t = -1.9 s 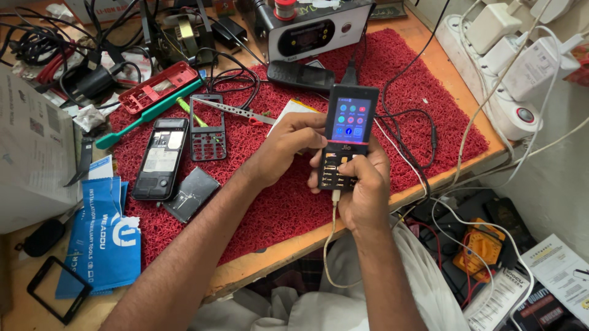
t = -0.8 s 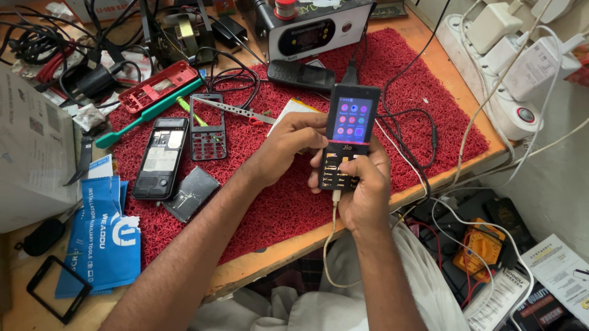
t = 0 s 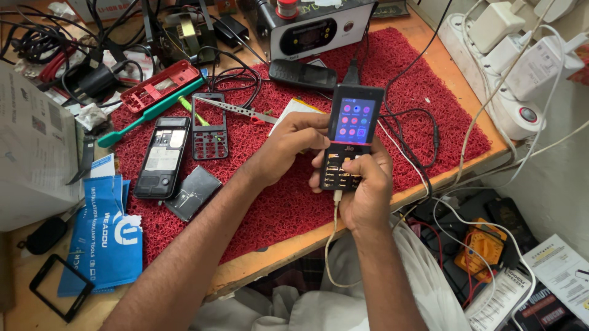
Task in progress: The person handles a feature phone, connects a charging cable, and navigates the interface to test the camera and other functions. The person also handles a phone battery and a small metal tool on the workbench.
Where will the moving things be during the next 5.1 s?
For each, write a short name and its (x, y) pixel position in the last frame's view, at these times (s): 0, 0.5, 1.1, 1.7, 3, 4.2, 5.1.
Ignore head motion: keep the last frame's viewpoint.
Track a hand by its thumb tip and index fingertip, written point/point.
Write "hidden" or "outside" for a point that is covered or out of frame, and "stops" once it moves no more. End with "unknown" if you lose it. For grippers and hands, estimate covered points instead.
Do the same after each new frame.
black Jio feature phone with red rubber band: (350, 140) (349, 140) (350, 140) (350, 140) (349, 140) (399, 130) (402, 130)
left hand: (324, 140)/(344, 139) (324, 140)/(345, 138) (324, 140)/(345, 135) (323, 141)/(346, 136) (323, 142)/(343, 139) (309, 128)/(312, 120) (309, 127)/(313, 119)
right hand: (349, 162)/(337, 135) (349, 161)/(335, 135) (349, 160)/(336, 136) (348, 161)/(336, 137) (349, 162)/(337, 135) (395, 156)/(399, 118) (397, 154)/(396, 118)

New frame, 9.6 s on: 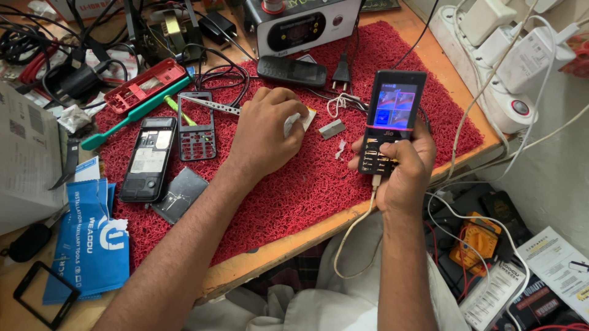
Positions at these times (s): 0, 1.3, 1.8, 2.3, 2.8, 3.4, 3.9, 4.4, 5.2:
black Jio feature phone with red rubber band: (390, 125) (390, 125) (389, 125) (389, 124) (385, 123) (263, 234) (236, 240) stops
left hand: (296, 124)/(303, 116) (297, 125)/(303, 116) (296, 125)/(303, 116) (297, 125)/(303, 117) (293, 124)/(300, 115) (295, 118)/(296, 101) (282, 130)/(281, 112) (283, 125)/(283, 109) (284, 125)/(284, 110)
right hand: (386, 144)/(385, 116) (388, 144)/(383, 116) (393, 144)/(383, 114) (392, 143)/(382, 116) (389, 141)/(377, 113) (257, 258)/(249, 212) (229, 267)/(228, 214) stops

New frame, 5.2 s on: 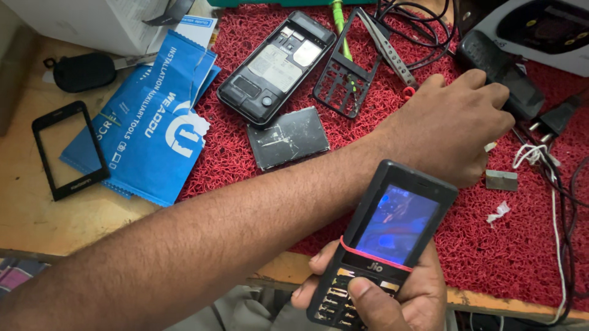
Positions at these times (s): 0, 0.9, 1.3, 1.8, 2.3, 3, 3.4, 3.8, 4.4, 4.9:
right hand: (362, 280)/(374, 207) (364, 278)/(378, 206) (384, 278)/(371, 209) (397, 279)/(369, 210) (396, 289)/(369, 213) (398, 295)/(369, 213) (388, 289)/(364, 221) (390, 294)/(371, 219) (379, 283)/(370, 217) (377, 280)/(372, 211)

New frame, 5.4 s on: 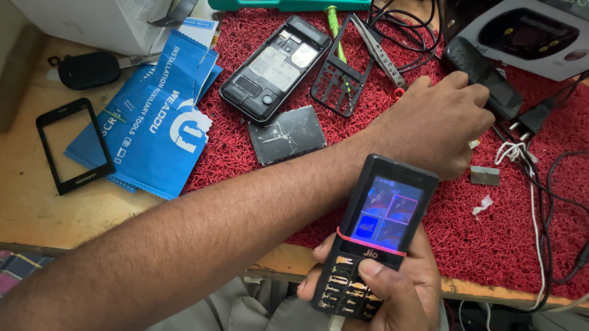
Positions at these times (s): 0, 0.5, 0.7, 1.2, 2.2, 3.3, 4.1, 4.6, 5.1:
black Jio feature phone with red rubber band: (374, 239) (374, 240) (376, 240) (377, 241) (380, 245) (398, 242) (392, 242) stops
right hand: (370, 266)/(363, 206) (372, 268)/(362, 207) (373, 273)/(367, 205) (387, 282)/(366, 210) (406, 271)/(368, 209) (377, 264)/(399, 201) (370, 260)/(402, 196) (370, 261)/(394, 197) (370, 259)/(393, 197)

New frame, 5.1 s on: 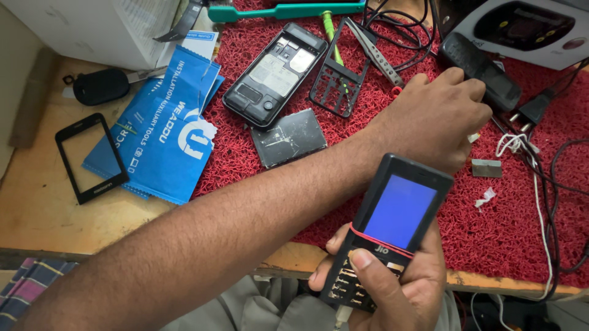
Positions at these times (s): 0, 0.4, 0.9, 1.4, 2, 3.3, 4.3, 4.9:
black Jio feature phone with red rubber band: (385, 235) (385, 233) (387, 235) (400, 249) outside outside outside (540, 210)
left hand: (457, 137)/(462, 129) (454, 139)/(463, 131) (458, 140)/(467, 131) (461, 142)/(465, 135) (484, 149)/(492, 144) (477, 153)/(485, 146) (484, 156)/(491, 149) (524, 164)/(538, 168)
right hand: (364, 254)/(386, 193) (364, 253)/(380, 196) (366, 252)/(380, 202) (403, 285)/(396, 205) outside unknown

